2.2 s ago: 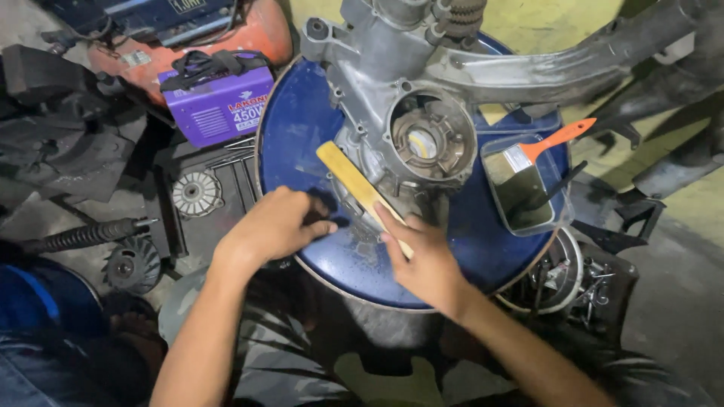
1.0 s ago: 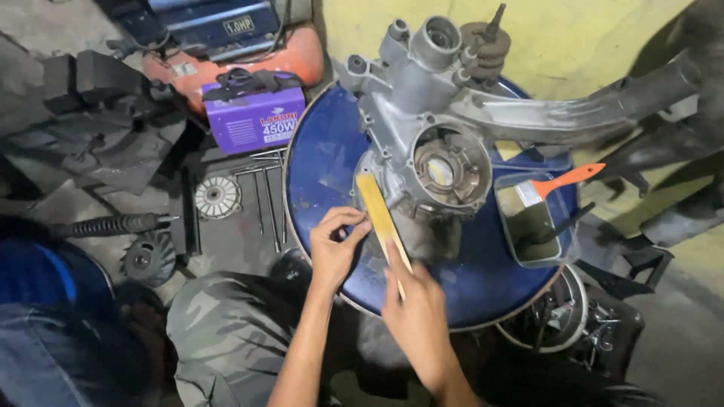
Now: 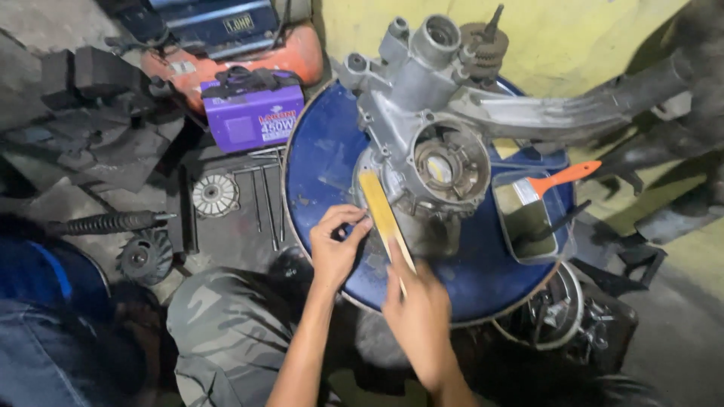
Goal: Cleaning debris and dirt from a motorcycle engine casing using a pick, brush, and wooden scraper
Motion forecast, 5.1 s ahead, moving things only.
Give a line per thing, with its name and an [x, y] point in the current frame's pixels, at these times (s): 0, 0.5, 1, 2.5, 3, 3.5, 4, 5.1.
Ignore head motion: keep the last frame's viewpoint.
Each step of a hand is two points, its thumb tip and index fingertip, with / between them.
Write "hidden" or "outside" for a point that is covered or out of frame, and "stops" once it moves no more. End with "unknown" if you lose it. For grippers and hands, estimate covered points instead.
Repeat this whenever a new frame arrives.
yellow wooden-handled wire brush: [386, 224] [375, 203] [459, 249] [399, 252] [409, 231] [396, 254] [379, 205] [392, 197]
left hand: [369, 219]/[367, 219] [371, 219]/[365, 211] [383, 228]/[370, 216] [342, 212]/[362, 229] [347, 218]/[364, 229] [356, 222]/[365, 226] [370, 219]/[371, 220] [373, 222]/[366, 213]
right hand: [392, 272]/[391, 241] [380, 249]/[378, 220] [468, 303]/[474, 271] [412, 296]/[412, 267] [421, 276]/[418, 253] [406, 305]/[403, 268] [386, 248]/[384, 222] [408, 247]/[396, 214]

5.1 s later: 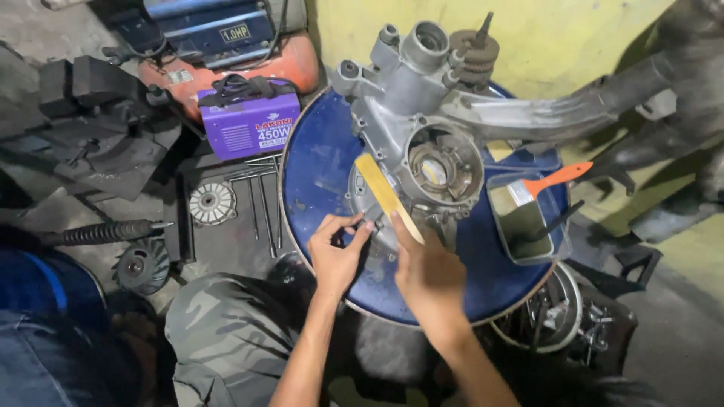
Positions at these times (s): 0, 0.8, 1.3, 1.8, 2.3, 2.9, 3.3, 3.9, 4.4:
yellow wooden-handled wire brush: [388, 200] [391, 207] [389, 199] [396, 206] [387, 194] [374, 194] [379, 203] [388, 210] [389, 208]
right hand: [405, 250]/[393, 217] [415, 250]/[395, 223] [404, 243]/[394, 213] [411, 250]/[397, 227] [401, 229]/[391, 202] [385, 233]/[375, 205] [394, 240]/[384, 212] [407, 265]/[390, 220] [404, 253]/[401, 214]

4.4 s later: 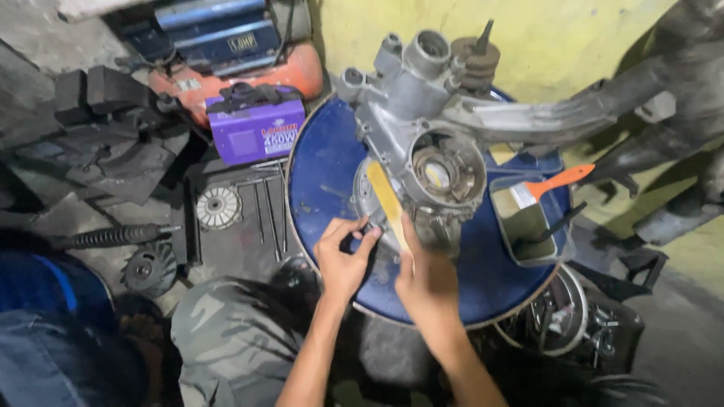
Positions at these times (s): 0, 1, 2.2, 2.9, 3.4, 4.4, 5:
yellow wooden-handled wire brush: [393, 210] [371, 199] [392, 205] [392, 215] [397, 209] [407, 211] [417, 224]
right hand: [408, 255]/[404, 217] [379, 226]/[398, 227] [404, 244]/[395, 220] [413, 255]/[400, 230] [414, 256]/[403, 226] [425, 247]/[413, 212] [439, 248]/[421, 224]

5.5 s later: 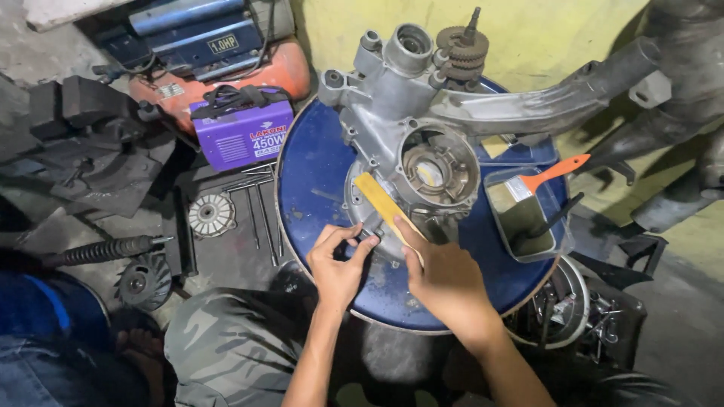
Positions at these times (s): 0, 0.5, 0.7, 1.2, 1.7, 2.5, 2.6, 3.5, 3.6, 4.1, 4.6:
yellow wooden-handled wire brush: [393, 214] [370, 189] [383, 206] [413, 216] [411, 227] [417, 221] [411, 222] [406, 208] [388, 210] [394, 204] [406, 194]
right hand: [410, 252]/[397, 224] [380, 230]/[371, 197] [402, 247]/[390, 216] [432, 240]/[420, 220] [423, 254]/[443, 253] [439, 252]/[418, 226] [442, 252]/[419, 229] [439, 206]/[420, 197] [415, 215]/[396, 202] [424, 197]/[424, 190] [433, 198]/[431, 188]

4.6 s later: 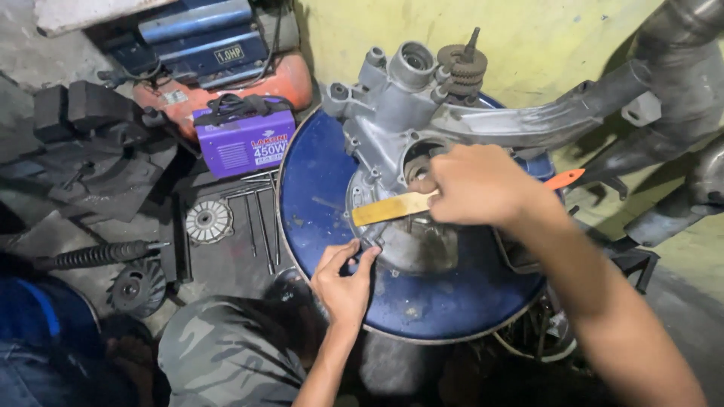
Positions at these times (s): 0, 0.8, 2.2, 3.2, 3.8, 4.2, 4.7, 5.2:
yellow wooden-handled wire brush: [407, 203] [381, 202] [370, 225] [410, 241] [397, 223] [395, 203] [404, 219] [408, 212]
left hand: [378, 247]/[359, 242] [377, 245]/[348, 224] [376, 246]/[352, 222] stops
right hand: [434, 207]/[431, 198] [391, 219]/[418, 220] [393, 263]/[393, 232] [436, 279]/[428, 242] [428, 278]/[414, 234] [429, 256]/[412, 221] [433, 265]/[420, 238] [436, 260]/[429, 229]

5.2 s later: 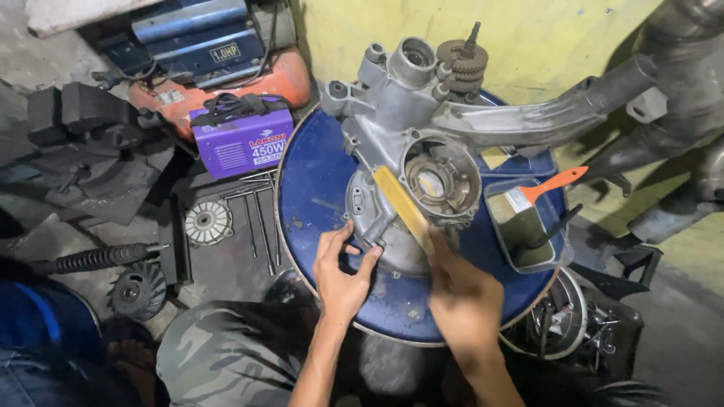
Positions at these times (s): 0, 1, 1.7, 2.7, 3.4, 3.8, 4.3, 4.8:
yellow wooden-handled wire brush: [409, 214] [387, 193] [408, 211] [403, 161] [404, 133] [415, 126] [404, 131] [414, 139]
left hand: [378, 248]/[354, 225] [377, 251]/[349, 224] [379, 248]/[346, 227] [375, 251]/[348, 203] [352, 184]/[333, 149] [359, 146]/[318, 83] [353, 150]/[316, 87] [352, 158]/[316, 88]
right hand: [438, 263]/[430, 230] [414, 236]/[409, 206] [449, 251]/[432, 226] [426, 168]/[413, 154] [436, 142]/[428, 128] [448, 136]/[441, 119] [436, 138]/[428, 123] [452, 143]/[441, 127]

